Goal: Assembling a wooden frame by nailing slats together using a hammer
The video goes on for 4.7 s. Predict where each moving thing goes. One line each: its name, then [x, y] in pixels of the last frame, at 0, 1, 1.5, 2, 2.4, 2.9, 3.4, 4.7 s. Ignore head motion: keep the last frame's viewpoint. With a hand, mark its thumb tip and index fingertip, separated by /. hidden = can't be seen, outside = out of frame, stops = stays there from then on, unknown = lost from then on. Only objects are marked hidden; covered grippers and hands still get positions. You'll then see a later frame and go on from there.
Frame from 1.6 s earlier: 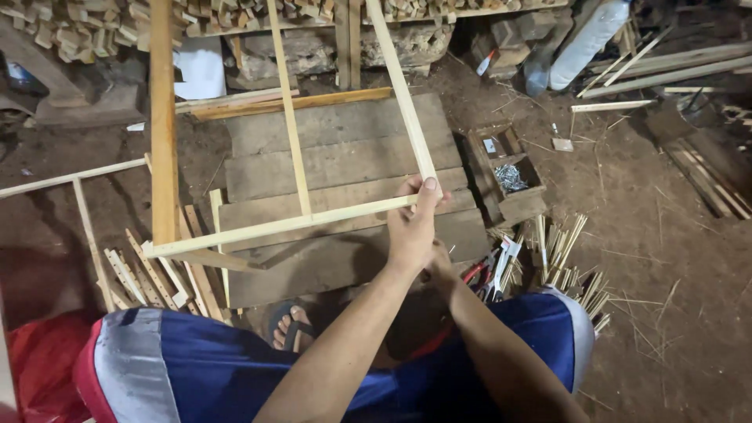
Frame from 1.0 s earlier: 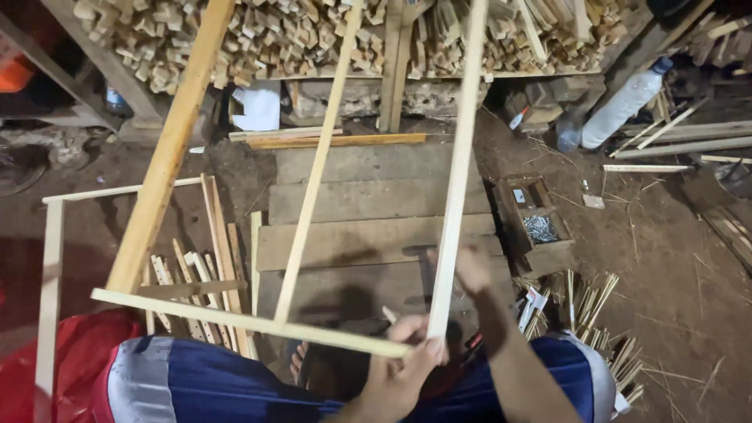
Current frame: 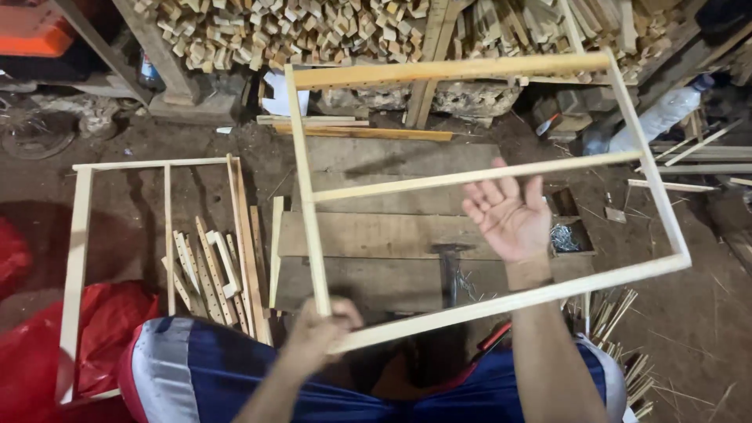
wooden frame with legs and an orange rail: [476, 176] [380, 131] [389, 134] stops
short brown slat with drilled holes: [259, 253] [259, 253] [259, 253] [259, 253] [259, 253] [259, 253] [259, 253] [256, 237]
left hand: [352, 322]/[360, 328] [499, 252]/[497, 250] [498, 247]/[473, 234] [430, 265]/[426, 254] [301, 286]/[303, 293] [250, 320]/[244, 320] [255, 312]/[257, 313] [256, 264]/[255, 271]
right hand: [536, 171]/[498, 165] [490, 196]/[490, 192] [494, 182]/[493, 179] [535, 249]/[522, 266] [314, 290]/[314, 289] [279, 305]/[279, 304] [281, 308]/[280, 307] [280, 292]/[284, 289]

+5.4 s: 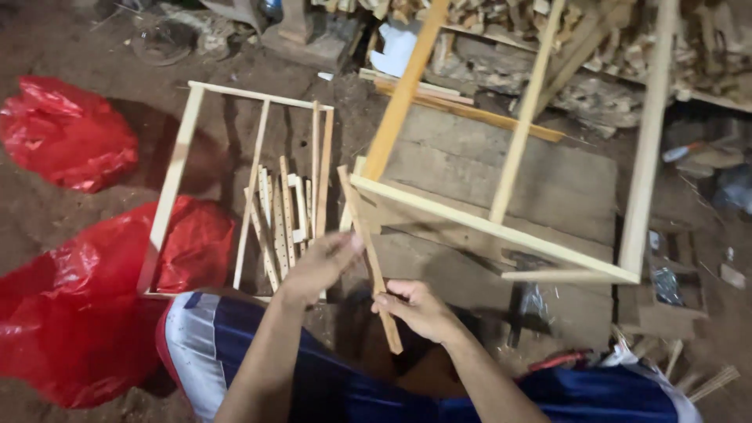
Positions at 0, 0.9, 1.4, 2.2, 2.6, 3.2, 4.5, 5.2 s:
wooden frame with legs and an orange rail: [529, 106] [572, 138] [553, 112] [578, 159] [595, 154] [571, 130] [593, 160] [569, 112]
short brown slat with drilled holes: [370, 258] [410, 267] [413, 263] [439, 266] [440, 264] [496, 287] [446, 273] [486, 280]
left hand: [365, 236]/[363, 239] [376, 133]/[401, 135] [363, 117]/[386, 119] [420, 151]/[430, 157] [429, 148]/[441, 153] [404, 126]/[418, 124] [430, 136]/[436, 143] [391, 157]/[402, 172]
right hand: [375, 298]/[374, 307] [424, 329]/[411, 326] [433, 325]/[417, 313] [443, 330]/[430, 309] [445, 333]/[429, 314] [526, 333]/[518, 296] [463, 272]/[453, 280] [487, 294]/[492, 288]

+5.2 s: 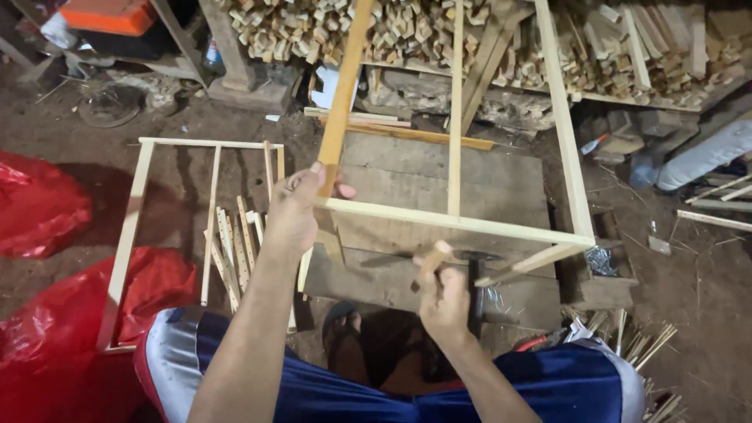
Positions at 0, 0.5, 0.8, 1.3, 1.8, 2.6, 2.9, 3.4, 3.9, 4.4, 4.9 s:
wooden frame with legs and an orange rail: [456, 106] [457, 125] [450, 131] [454, 129] [452, 133] [447, 145] [448, 145] [449, 149] [448, 145] [449, 148] [453, 143]
short brown slat with drilled holes: [432, 264] [458, 251] [459, 253] [451, 250] [445, 250] hidden hidden hidden hidden hidden hidden
left hand: [320, 164]/[333, 176] [328, 176]/[343, 187] [391, 210]/[384, 178] [445, 251]/[423, 239] [441, 243]/[425, 236] [437, 241]/[455, 230] [436, 239]/[456, 228] [444, 239]/[461, 228] [444, 243]/[461, 230] [443, 244]/[458, 229] [445, 241]/[461, 218]
right hand: [424, 270]/[430, 265] [442, 250]/[446, 251] [443, 250]/[446, 248] [439, 251]/[435, 251] [446, 249]/[438, 246] [455, 272]/[464, 291] [476, 288]/[502, 295] [486, 278]/[488, 291] [436, 252]/[433, 254] [507, 287]/[514, 295] [508, 284]/[512, 293]

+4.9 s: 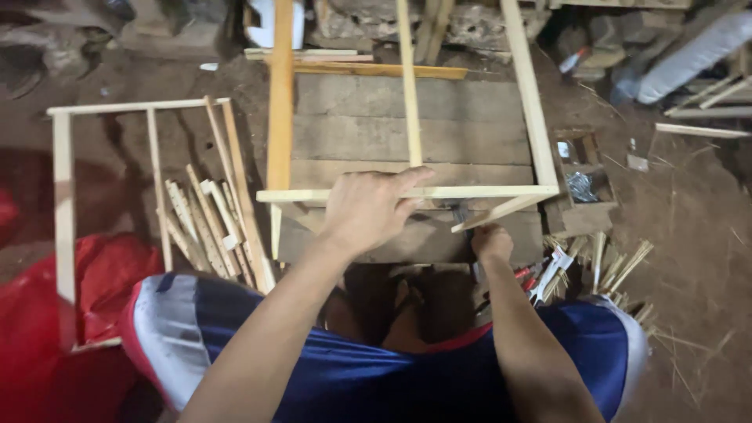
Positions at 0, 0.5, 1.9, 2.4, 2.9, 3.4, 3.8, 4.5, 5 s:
left hand: [410, 205]/[426, 177] [407, 210]/[422, 179] [409, 212]/[415, 161] [412, 214]/[416, 159] [405, 217]/[413, 167] [410, 214]/[413, 169] [407, 214]/[412, 168] [401, 206]/[409, 156] [412, 202]/[407, 152]
right hand: [480, 229]/[484, 236] [486, 222]/[489, 225] [430, 188]/[429, 189] [429, 191]/[427, 191] [434, 208]/[439, 187] [469, 251]/[479, 246] [474, 234]/[475, 240] [502, 279]/[532, 219] [473, 281]/[485, 219]

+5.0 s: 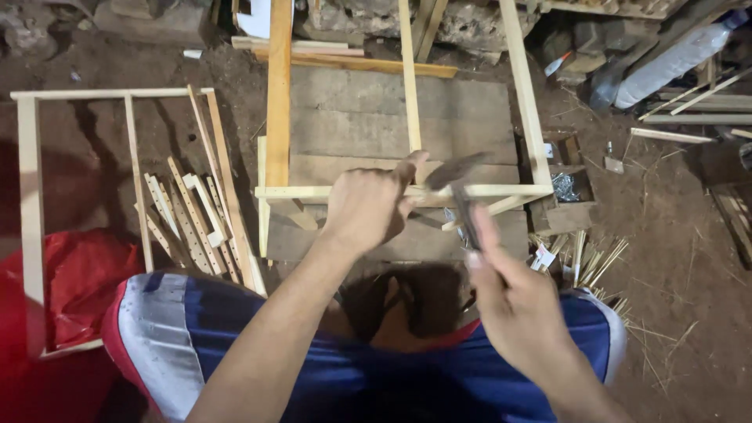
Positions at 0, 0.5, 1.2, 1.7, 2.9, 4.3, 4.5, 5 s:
wooden frame with legs and an orange rail: [410, 80] [407, 82] [410, 81] [408, 76] [409, 77] [408, 70] [405, 73] [403, 66]
hammer: hidden hidden hidden hidden [519, 204] [444, 259] [423, 251] [408, 253]
left hand: [413, 195]/[409, 145] [418, 203]/[408, 173] [425, 202]/[410, 162] [416, 200]/[410, 151] [409, 199]/[413, 152] [415, 199]/[409, 149] [417, 174]/[395, 138] [417, 174]/[397, 179]
right hand: [478, 268]/[490, 209] [479, 260]/[495, 208] [487, 292]/[494, 234] [490, 283]/[508, 226] [498, 272]/[527, 214] [459, 288]/[455, 259] [429, 261]/[430, 257] [453, 243]/[449, 245]

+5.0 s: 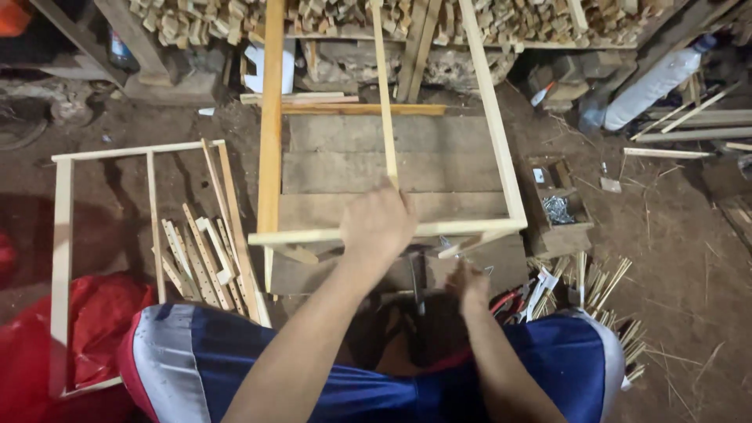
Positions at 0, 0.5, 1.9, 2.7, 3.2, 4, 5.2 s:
wooden frame with legs and an orange rail: [385, 106] [395, 97] [428, 170] [383, 132] [381, 165] [366, 178] [366, 178]
short brown slat with drilled holes: hidden hidden [329, 69] [344, 60] [349, 72] [337, 98] [337, 98]
left hand: [405, 202]/[389, 207] [359, 235]/[334, 249] [359, 304]/[326, 279] [283, 198]/[293, 212] [297, 230]/[303, 244] [248, 279]/[252, 283] [252, 280]/[257, 284]
right hand: [459, 265]/[455, 268] [575, 191]/[527, 190] [415, 159]/[417, 167] [378, 162]/[391, 136] [388, 219]/[389, 199] [275, 285]/[272, 270] [267, 303]/[270, 298]

